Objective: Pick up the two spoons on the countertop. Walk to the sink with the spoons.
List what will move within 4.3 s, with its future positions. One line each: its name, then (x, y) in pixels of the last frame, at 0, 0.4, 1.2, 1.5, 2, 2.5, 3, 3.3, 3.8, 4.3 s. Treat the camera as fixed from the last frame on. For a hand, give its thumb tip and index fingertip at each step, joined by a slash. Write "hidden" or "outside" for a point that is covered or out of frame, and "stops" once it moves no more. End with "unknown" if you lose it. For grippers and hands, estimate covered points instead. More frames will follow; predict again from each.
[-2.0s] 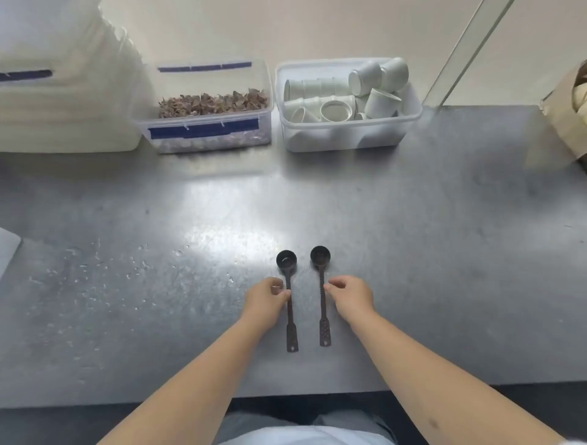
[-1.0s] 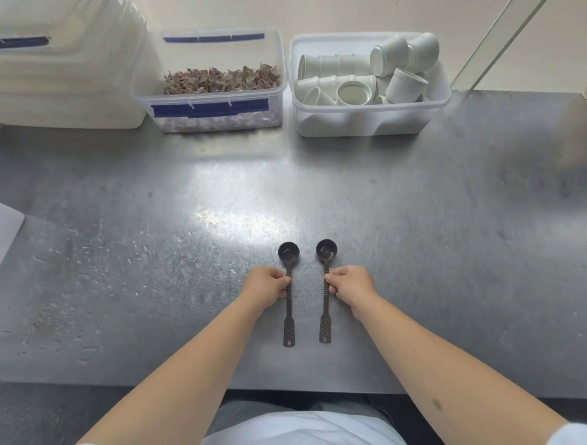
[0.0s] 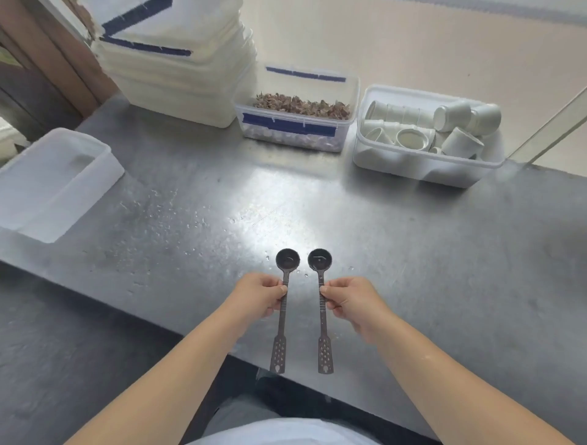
dark brown long-handled measuring spoon: (283, 310) (209, 361) outside outside hidden hidden hidden hidden hidden hidden
dark brown long-handled measuring spoon: (323, 310) (252, 343) outside outside hidden hidden hidden hidden hidden hidden
left hand: (284, 289)/(289, 296) (207, 331)/(213, 336) outside outside unknown
right hand: (320, 290)/(319, 292) (245, 318)/(246, 321) outside outside unknown

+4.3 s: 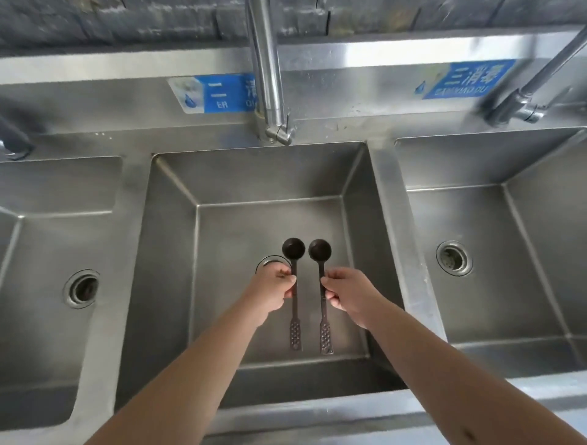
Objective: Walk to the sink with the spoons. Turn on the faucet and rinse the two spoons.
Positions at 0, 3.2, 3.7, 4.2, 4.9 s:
dark brown long-handled measuring spoon: (323, 296) (308, 293) stops
left hand: (292, 278)/(294, 282) (265, 113)/(262, 108) (262, 116)/(262, 111) (270, 116)/(269, 108) (295, 282)/(297, 285)

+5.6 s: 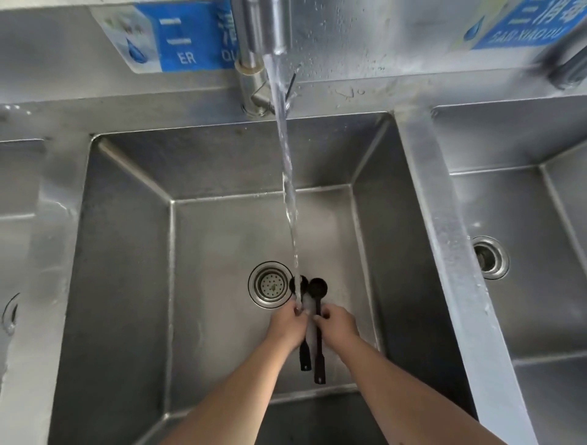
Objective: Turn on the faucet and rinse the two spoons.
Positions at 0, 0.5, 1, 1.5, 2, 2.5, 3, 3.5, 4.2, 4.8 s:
dark brown long-handled measuring spoon: (318, 330) (309, 362) (330, 357) (342, 331) (314, 320) (350, 355) (264, 281) (228, 266) (374, 300) (229, 260)
left hand: (307, 311)/(308, 312) (303, 314)/(308, 322) (300, 289)/(299, 295) (302, 292)/(310, 278) (290, 280)/(292, 269) (307, 299)/(320, 269) (233, 270)/(219, 241) (184, 263)/(179, 238) (302, 248)/(303, 232) (159, 243)/(159, 230)
right hand: (316, 318)/(317, 324) (302, 334)/(296, 336) (313, 325)/(305, 335) (318, 296)/(324, 324) (302, 291)/(296, 319) (334, 323)/(328, 337) (298, 283)/(299, 279) (283, 269)/(295, 259) (410, 301)/(418, 326) (311, 262)/(318, 263)

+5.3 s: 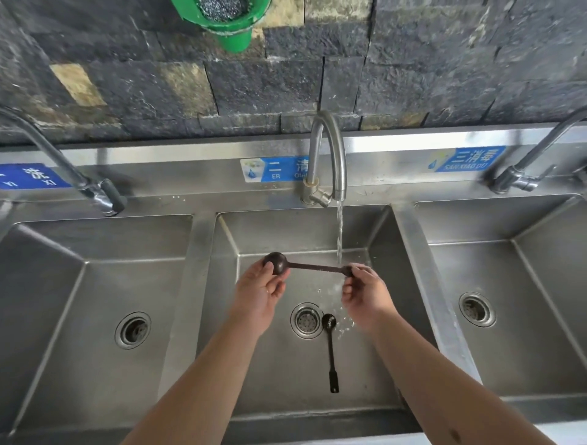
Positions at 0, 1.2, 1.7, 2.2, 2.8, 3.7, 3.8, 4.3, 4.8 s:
dark brown long-handled measuring spoon: (331, 353) (331, 353) (331, 353) (331, 353) (331, 353) (331, 353) (331, 353) (344, 362) (378, 353)
dark brown long-handled measuring spoon: (312, 267) (464, 301) (496, 313) (468, 332) (463, 328) stops
left hand: (273, 266)/(276, 258) (423, 276)/(429, 260) (488, 295)/(474, 285) (467, 328)/(464, 326) (475, 311)/(459, 314) (328, 326)/(326, 320) (329, 328)/(325, 321) (330, 327)/(332, 324) (345, 327)/(351, 313)
right hand: (348, 273)/(349, 268) (500, 331)/(495, 323) (499, 326)/(499, 328) (474, 338)/(471, 344) (484, 328)/(479, 327) (339, 339)/(340, 343) (334, 342)/(336, 345) (338, 341)/(333, 343) (359, 334)/(352, 337)

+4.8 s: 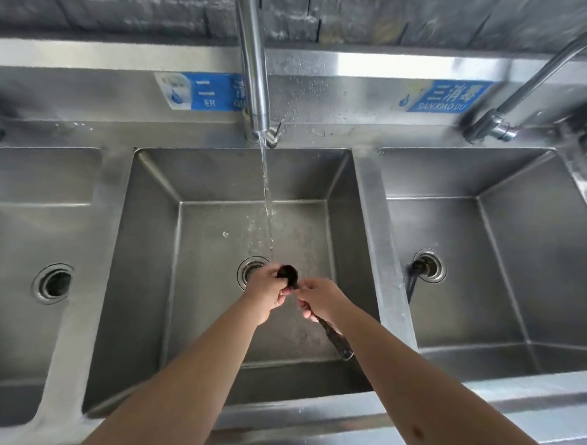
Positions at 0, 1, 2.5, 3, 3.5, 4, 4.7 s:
dark brown long-handled measuring spoon: (316, 314) (294, 269) (256, 248) (327, 260) (301, 257) (235, 235) (278, 273)
left hand: (284, 287)/(292, 271) (278, 260)/(276, 246) (208, 245)/(206, 235) (290, 248)/(287, 234) (261, 246)/(259, 234) (196, 239)/(189, 218) (264, 255)/(271, 256)
right hand: (297, 294)/(288, 299) (289, 269)/(284, 280) (289, 258)/(289, 246) (352, 278)/(353, 273) (334, 269)/(343, 268) (281, 247)/(283, 238) (304, 293)/(300, 291)

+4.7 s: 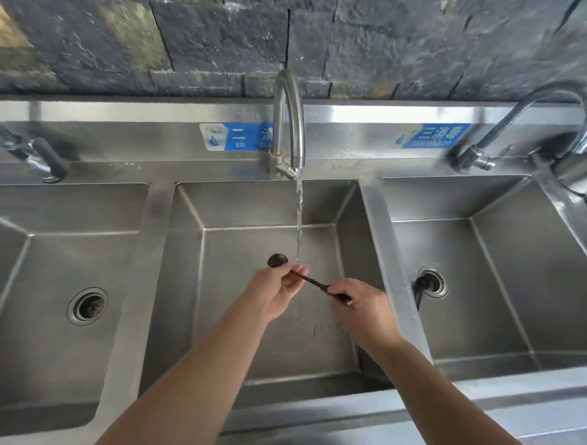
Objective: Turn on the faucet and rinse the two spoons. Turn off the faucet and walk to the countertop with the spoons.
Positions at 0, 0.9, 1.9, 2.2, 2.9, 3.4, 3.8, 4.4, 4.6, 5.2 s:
dark brown long-handled measuring spoon: (310, 280) (417, 272) (445, 312) (440, 311) (472, 305) (472, 305) hidden hidden hidden hidden
left hand: (292, 268)/(299, 268) (407, 269)/(416, 259) (441, 316)/(445, 313) (433, 317)/(438, 320) (446, 281)/(427, 248) (327, 255)/(308, 223) (284, 202)/(278, 172) (274, 182)/(278, 157) (271, 176)/(272, 153) (276, 191)/(283, 156)
right hand: (332, 296)/(328, 294) (411, 298)/(407, 295) (444, 318)/(439, 318) (435, 320)/(437, 319) (434, 286)/(444, 251) (338, 264)/(350, 214) (287, 210)/(302, 169) (284, 197)/(291, 152) (283, 192)/(290, 148) (280, 196)/(286, 146)

